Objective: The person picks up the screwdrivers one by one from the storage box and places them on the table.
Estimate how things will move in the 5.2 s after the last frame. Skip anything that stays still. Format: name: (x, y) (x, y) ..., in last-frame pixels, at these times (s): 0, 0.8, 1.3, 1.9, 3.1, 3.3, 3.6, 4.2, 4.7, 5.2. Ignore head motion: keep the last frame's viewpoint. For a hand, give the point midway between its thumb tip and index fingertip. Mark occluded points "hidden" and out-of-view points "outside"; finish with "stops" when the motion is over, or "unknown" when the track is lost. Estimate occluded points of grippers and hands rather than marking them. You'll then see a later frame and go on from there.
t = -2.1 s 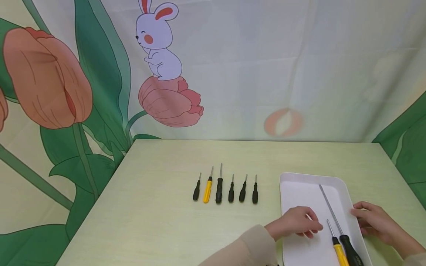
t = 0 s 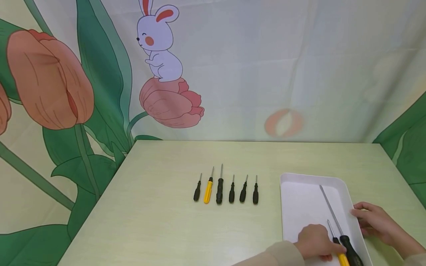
yellow-handled screwdriver: (339, 250) (335, 250) (334, 250) (333, 249) (316, 213) (313, 206) (306, 197) (292, 184) (284, 181) (278, 181)
left hand: (319, 239) (316, 238) (316, 237) (316, 236) (301, 199) (298, 192) (292, 184) (280, 175) (272, 172) (268, 172)

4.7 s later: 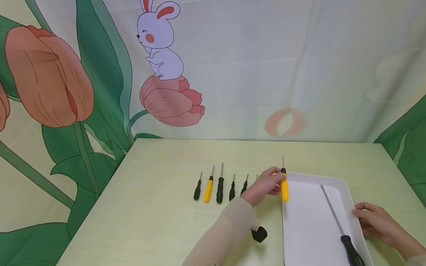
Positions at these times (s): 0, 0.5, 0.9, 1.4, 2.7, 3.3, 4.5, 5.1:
yellow-handled screwdriver: (284, 181) (278, 181) (275, 182) (273, 185) (272, 192) stops
left hand: (273, 171) (268, 171) (265, 173) (263, 176) (260, 184) (260, 185) (266, 174) (277, 175)

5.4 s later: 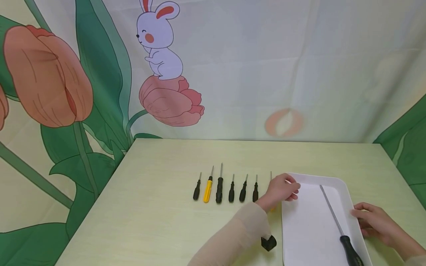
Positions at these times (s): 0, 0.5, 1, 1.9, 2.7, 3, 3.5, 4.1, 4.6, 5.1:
long black screwdriver with yellow end cap: (343, 237) (343, 237) (343, 237) (343, 237) (344, 237) (345, 238) (349, 240) (352, 243) stops
left hand: (284, 179) (294, 190) (301, 205) (312, 224) (323, 228) (326, 229) (331, 233) (333, 238) (335, 239) (337, 242)

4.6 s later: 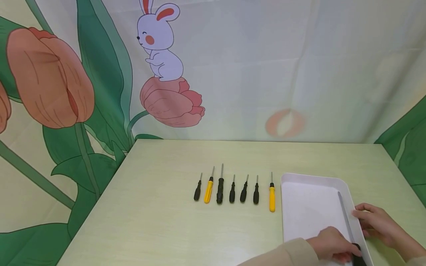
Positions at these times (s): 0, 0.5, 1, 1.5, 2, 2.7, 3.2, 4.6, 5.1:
long black screwdriver with yellow end cap: (354, 245) (354, 245) (353, 244) (347, 238) (339, 228) (333, 223) (323, 218) (282, 204) (267, 199)
left hand: (336, 240) (338, 243) (338, 242) (331, 234) (324, 225) (316, 220) (307, 214) (272, 200) (257, 196)

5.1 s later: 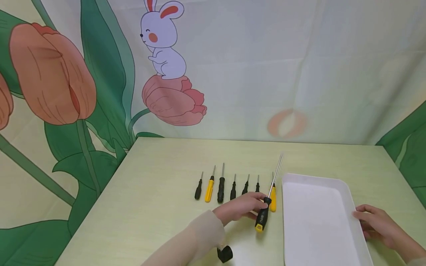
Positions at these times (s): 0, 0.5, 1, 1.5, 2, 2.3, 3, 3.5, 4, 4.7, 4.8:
long black screwdriver with yellow end cap: (268, 199) (250, 193) (238, 188) (227, 183) (213, 179) (205, 175) (194, 172) (193, 172) (192, 174) stops
left hand: (258, 195) (243, 190) (232, 185) (222, 180) (209, 176) (201, 172) (192, 169) (191, 169) stops

